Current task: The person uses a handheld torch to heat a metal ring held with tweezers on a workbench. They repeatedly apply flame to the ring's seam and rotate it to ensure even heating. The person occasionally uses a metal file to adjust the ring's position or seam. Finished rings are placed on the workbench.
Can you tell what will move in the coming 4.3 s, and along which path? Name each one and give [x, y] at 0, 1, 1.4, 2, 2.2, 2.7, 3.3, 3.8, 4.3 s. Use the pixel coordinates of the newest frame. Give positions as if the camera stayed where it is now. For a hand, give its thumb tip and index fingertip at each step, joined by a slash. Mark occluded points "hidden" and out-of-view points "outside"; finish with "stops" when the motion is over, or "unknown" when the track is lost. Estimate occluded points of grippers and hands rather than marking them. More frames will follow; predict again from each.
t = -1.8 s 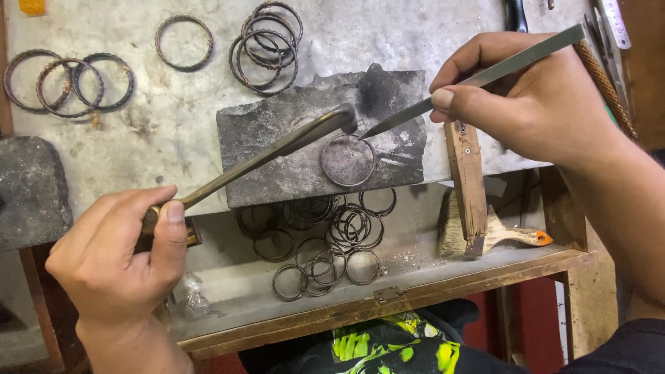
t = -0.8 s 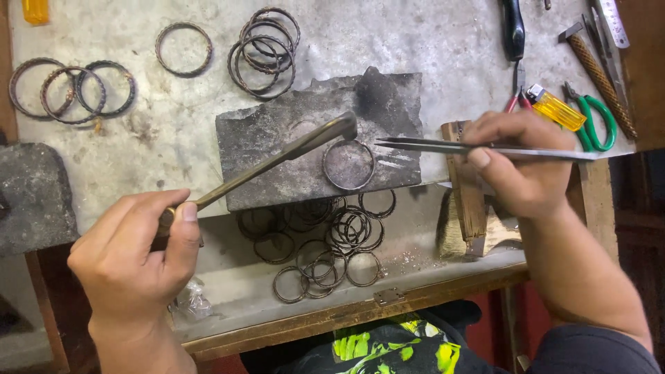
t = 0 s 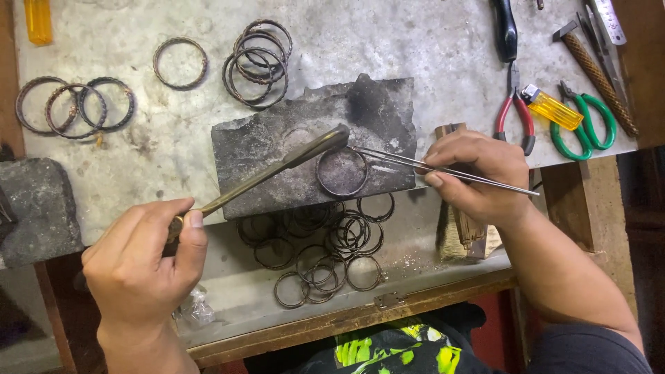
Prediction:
left hand: [192, 209]/[190, 207] [207, 210]/[204, 206] [206, 209]/[203, 206] [197, 213]/[196, 206] [186, 215]/[188, 205] [176, 216]/[178, 204] [183, 214]/[184, 204] [179, 215]/[179, 203] [203, 210]/[201, 203]
right hand: [427, 176]/[429, 165] [432, 178]/[435, 168] [432, 178]/[439, 171] stops

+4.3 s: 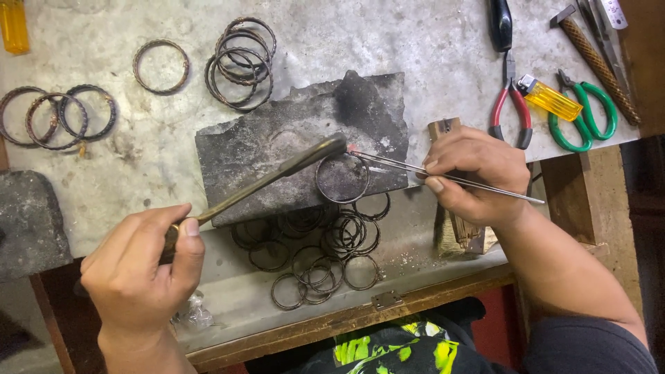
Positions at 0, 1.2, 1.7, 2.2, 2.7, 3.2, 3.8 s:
handheld gas torch: [256, 185] [245, 188] [247, 187] [244, 186] [248, 185] [202, 163] [244, 194]
long metal tweezers: [447, 177] [451, 176] [451, 175] [450, 175] [451, 175] [468, 171] [455, 194]
dark metal ring: [342, 178] [342, 179] [342, 179] [342, 179] [343, 178] [350, 173] [349, 151]
left hand: [187, 219]/[186, 211] [164, 225]/[167, 214] [170, 226]/[172, 213] [168, 227]/[167, 213] [171, 222]/[173, 211] [123, 228]/[131, 212] [159, 227]/[168, 219]
right hand: [427, 177]/[432, 172] [431, 174]/[433, 171] [430, 173]/[432, 171] [430, 173]/[431, 171] [431, 174]/[433, 169] [440, 169]/[440, 159] [430, 196]/[432, 185]

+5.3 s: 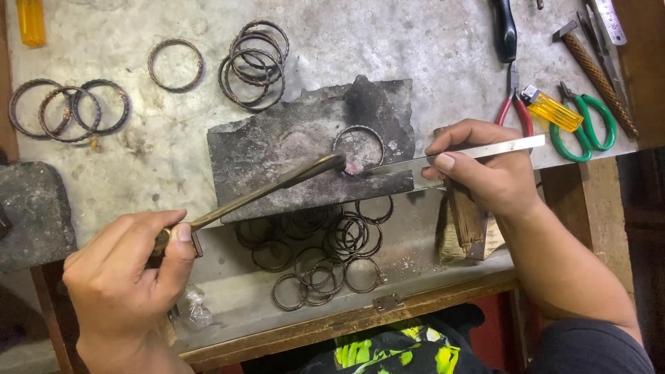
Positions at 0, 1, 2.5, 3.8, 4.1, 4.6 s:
long metal tweezers: [453, 157] [467, 147] [443, 132] [457, 204] [456, 207] [448, 207]
dark metal ring: [359, 151] [365, 155] [368, 162] [369, 150] stops
left hand: [183, 225]/[181, 217] [172, 222]/[174, 211] [190, 219]/[191, 213] [153, 227]/[160, 215] [165, 226]/[167, 214] [159, 222]/[163, 215]
right hand: [436, 159]/[432, 152] [453, 151]/[443, 144] [424, 145]/[416, 140] [431, 206]/[435, 192] [438, 207]/[444, 197] [428, 209]/[434, 196]

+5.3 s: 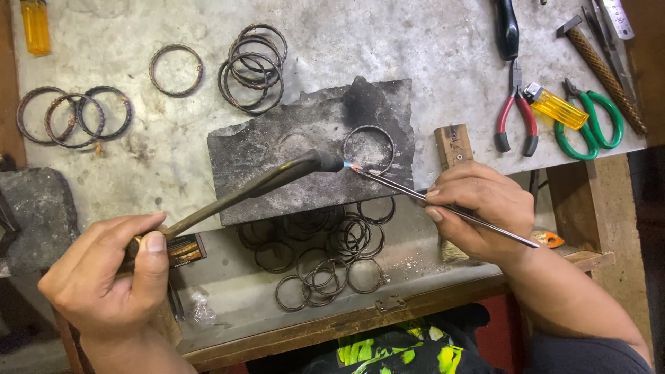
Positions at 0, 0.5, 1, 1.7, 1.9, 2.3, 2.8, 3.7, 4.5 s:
handheld gas torch: [243, 191] [248, 191] [246, 190] [187, 149] [166, 136] [67, 110] [51, 104] [231, 176] [232, 195]
long metal tweezers: [447, 208] [448, 208] [447, 207] [452, 211] [456, 245] [437, 139] [327, 42] [457, 182] [429, 197]
dark metal ring: [368, 151] [368, 151] [368, 151] [369, 152] [349, 219] hidden hidden hidden hidden
dark metal ring: [251, 82] [251, 82] [251, 82] [251, 82] [251, 82] [251, 82] [251, 82] [354, 144] [352, 142]
left hand: [153, 230]/[159, 216] [162, 228]/[167, 217] [162, 227]/[167, 216] [113, 224]/[120, 209] [92, 224]/[106, 209] [44, 231]/[56, 212] [33, 229]/[41, 212] [137, 224]/[148, 214] [139, 232]/[147, 218]
right hand: [429, 208]/[432, 197] [430, 208]/[432, 199] [429, 208]/[432, 197] [426, 211]/[430, 198] [435, 247]/[432, 238] [393, 140]/[391, 135] [301, 45]/[303, 41] [430, 184]/[429, 173] [408, 200]/[413, 184]

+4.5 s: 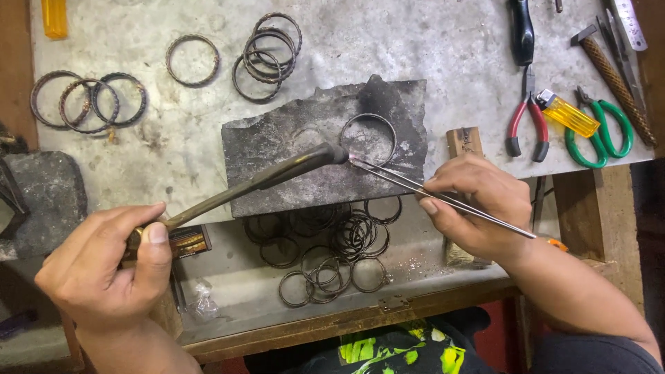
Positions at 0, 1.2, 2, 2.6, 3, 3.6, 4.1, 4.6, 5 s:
handheld gas torch: [245, 188] [246, 183] [244, 184] [247, 185] [247, 185] [247, 181] [248, 183] [247, 181] [206, 154]
long metal tweezers: [443, 197] [444, 199] [444, 200] [445, 200] [445, 200] [445, 199] [445, 200] [445, 200] [477, 191]
left hand: [153, 220]/[160, 206] [156, 218]/[162, 207] [154, 219]/[160, 208] [160, 219]/[164, 206] [159, 219]/[165, 208] [160, 217]/[164, 206] [163, 216]/[168, 205] [158, 217]/[165, 206] [125, 215]/[131, 201]
right hand: [422, 200]/[427, 185] [424, 199]/[426, 192] [425, 199]/[427, 192] [424, 198]/[426, 191] [424, 199]/[427, 192] [424, 198]/[426, 191] [425, 199]/[427, 192] [424, 201]/[428, 191] [448, 186]/[450, 173]

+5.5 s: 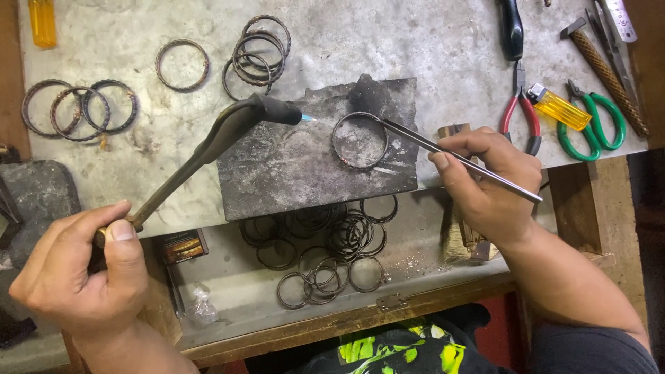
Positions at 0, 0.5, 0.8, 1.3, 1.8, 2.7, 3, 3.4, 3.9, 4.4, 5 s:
handheld gas torch: [196, 160] [205, 167] [205, 168] [205, 167] [229, 168] [250, 165] [241, 162] [249, 169] [256, 170] [252, 169] [248, 170]
long metal tweezers: [461, 160] [476, 140] [477, 137] [493, 146] [480, 218] [456, 149] [470, 135] [456, 110] [451, 108] [468, 145] [436, 182]
dark metal ring: [359, 141] [360, 146] [362, 152] [372, 114] [331, 165] stops
left hand: [116, 221]/[124, 207] [118, 222]/[127, 209] [118, 223]/[126, 210] [119, 224]/[127, 209] [139, 220]/[149, 206] [175, 209]/[179, 202] [166, 211]/[170, 199] [175, 210]/[179, 203] [189, 205]/[190, 202] [184, 208]/[185, 202] [174, 211]/[179, 203]
right hand: [437, 155]/[444, 145] [459, 131]/[457, 132] [462, 131]/[463, 133] [479, 135]/[475, 133] [435, 217]/[435, 208] [441, 145]/[440, 138] [446, 134]/[445, 128] [428, 113]/[427, 114] [428, 116]/[422, 112] [447, 147]/[444, 140] [417, 183]/[425, 174]

